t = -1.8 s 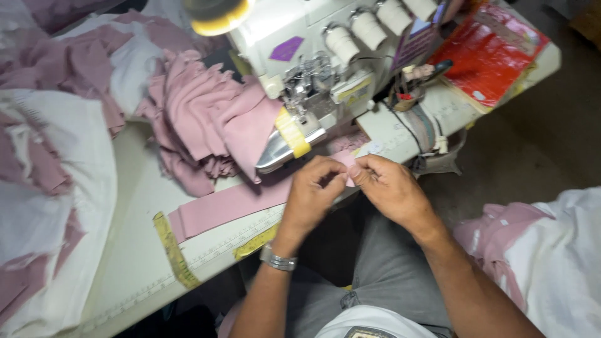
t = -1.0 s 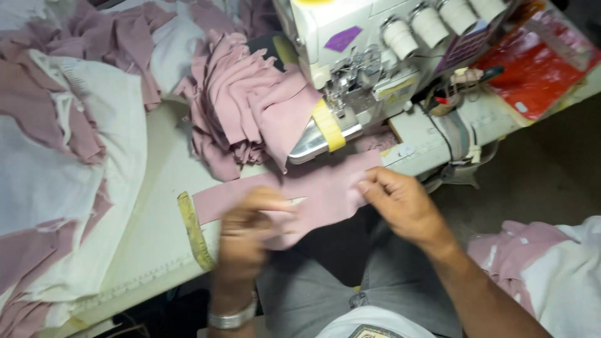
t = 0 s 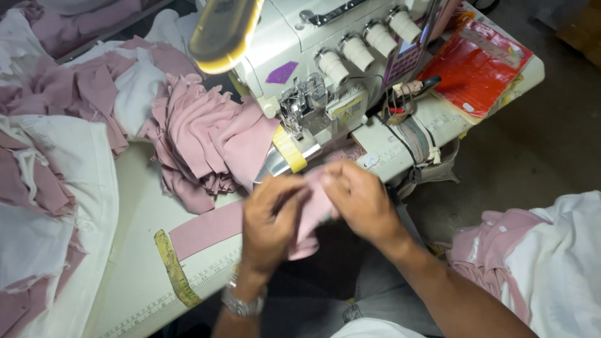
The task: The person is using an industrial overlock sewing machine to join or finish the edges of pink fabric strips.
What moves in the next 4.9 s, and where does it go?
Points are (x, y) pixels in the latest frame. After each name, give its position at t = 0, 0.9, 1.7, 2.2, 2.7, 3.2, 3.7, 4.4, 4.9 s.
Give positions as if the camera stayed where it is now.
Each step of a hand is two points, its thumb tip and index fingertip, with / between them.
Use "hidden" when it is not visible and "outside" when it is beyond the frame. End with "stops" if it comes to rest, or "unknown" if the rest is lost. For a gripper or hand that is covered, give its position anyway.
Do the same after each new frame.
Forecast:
pink fabric strip: (312, 211) (254, 110) (242, 137) (242, 137) (242, 137) (242, 137) (242, 137) hidden hidden
pink fabric strip: (225, 221) (225, 221) (258, 206) (270, 212) (232, 243) (318, 245) (319, 243) (291, 155) (251, 124)
left hand: (304, 190)/(303, 183) (253, 107)/(253, 105) (338, 183)/(341, 181) (248, 224)/(238, 199) (134, 269)/(126, 270) (315, 224)/(312, 229) (308, 224)/(301, 211) (282, 142)/(286, 140) (242, 115)/(242, 112)
right hand: (326, 180)/(315, 179) (325, 143)/(330, 140) (373, 172)/(367, 176) (310, 190)/(301, 193) (338, 192)/(334, 195) (321, 225)/(311, 224) (320, 224)/(314, 227) (310, 152)/(313, 144) (353, 160)/(352, 153)

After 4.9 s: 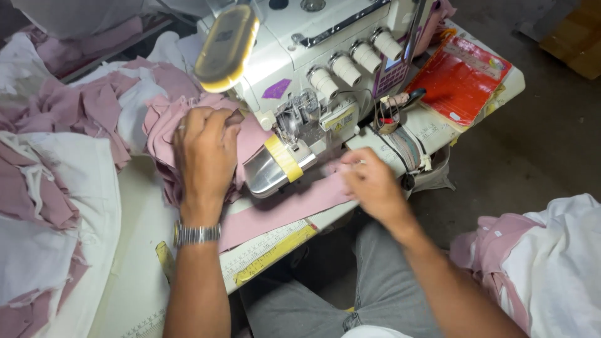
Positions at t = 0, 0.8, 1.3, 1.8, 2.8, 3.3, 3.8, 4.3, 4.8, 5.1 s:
pink fabric strip: (246, 136) (240, 150) (240, 150) (240, 150) hidden hidden hidden hidden hidden hidden
pink fabric strip: (272, 213) (259, 220) (259, 214) (291, 253) (288, 239) (299, 181) (289, 168) (294, 173) (281, 159) (249, 128)
left hand: (237, 128)/(237, 125) (334, 193)/(337, 191) (180, 249)/(186, 223) (251, 252)/(237, 245) (277, 225)/(272, 216) (290, 181)/(293, 167) (279, 157)/(281, 156) (285, 158)/(289, 158) (268, 144)/(275, 145) (244, 118)/(244, 119)
right hand: (346, 168)/(346, 162) (364, 180)/(359, 188) (317, 194)/(309, 191) (327, 217)/(323, 217) (304, 226)/(294, 225) (318, 179)/(314, 172) (308, 162)/(309, 154) (314, 167)/(301, 158) (306, 152)/(306, 141) (325, 155)/(326, 146)

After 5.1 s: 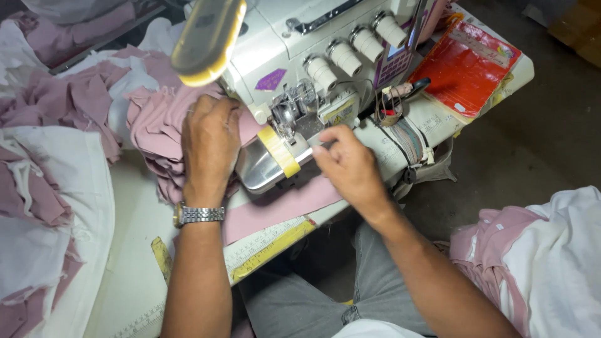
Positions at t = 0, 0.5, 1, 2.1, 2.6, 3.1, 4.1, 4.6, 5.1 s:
pink fabric strip: (244, 124) (239, 157) (239, 157) (239, 157) (239, 157) (239, 157) hidden hidden hidden
pink fabric strip: (272, 210) (261, 217) (257, 218) (258, 209) (292, 242) (311, 258) (296, 169) (286, 161) (241, 146)
left hand: (238, 114)/(238, 115) (343, 189)/(341, 183) (332, 190)/(336, 188) (173, 245)/(179, 223) (259, 263)/(263, 262) (302, 237)/(301, 245) (289, 167)/(293, 163) (274, 148)/(277, 146) (245, 148)/(246, 144)
right hand: (323, 153)/(324, 144) (370, 176)/(367, 173) (358, 172)/(354, 178) (299, 200)/(289, 200) (315, 223)/(310, 226) (314, 240)/(304, 238) (311, 167)/(308, 154) (305, 160)/(307, 152) (379, 168)/(376, 164)

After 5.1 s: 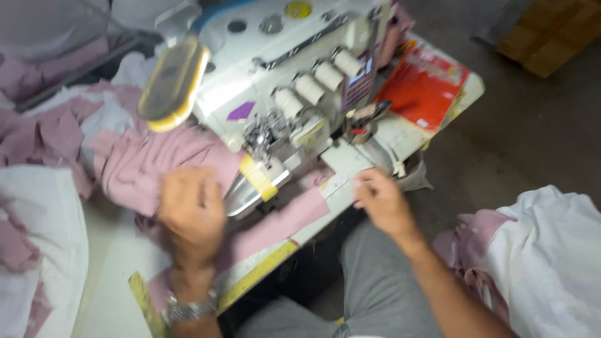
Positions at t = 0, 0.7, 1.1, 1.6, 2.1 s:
pink fabric strip: (258, 235) (228, 258) (251, 254) (280, 272) (281, 277)
left hand: (219, 177)/(220, 173) (301, 233)/(293, 219) (123, 323)/(110, 316) (280, 251)/(281, 252) (280, 250)/(280, 246)
right hand: (354, 185)/(351, 181) (317, 206)/(317, 214) (361, 190)/(361, 195) (291, 250)/(281, 249) (296, 258)/(283, 258)

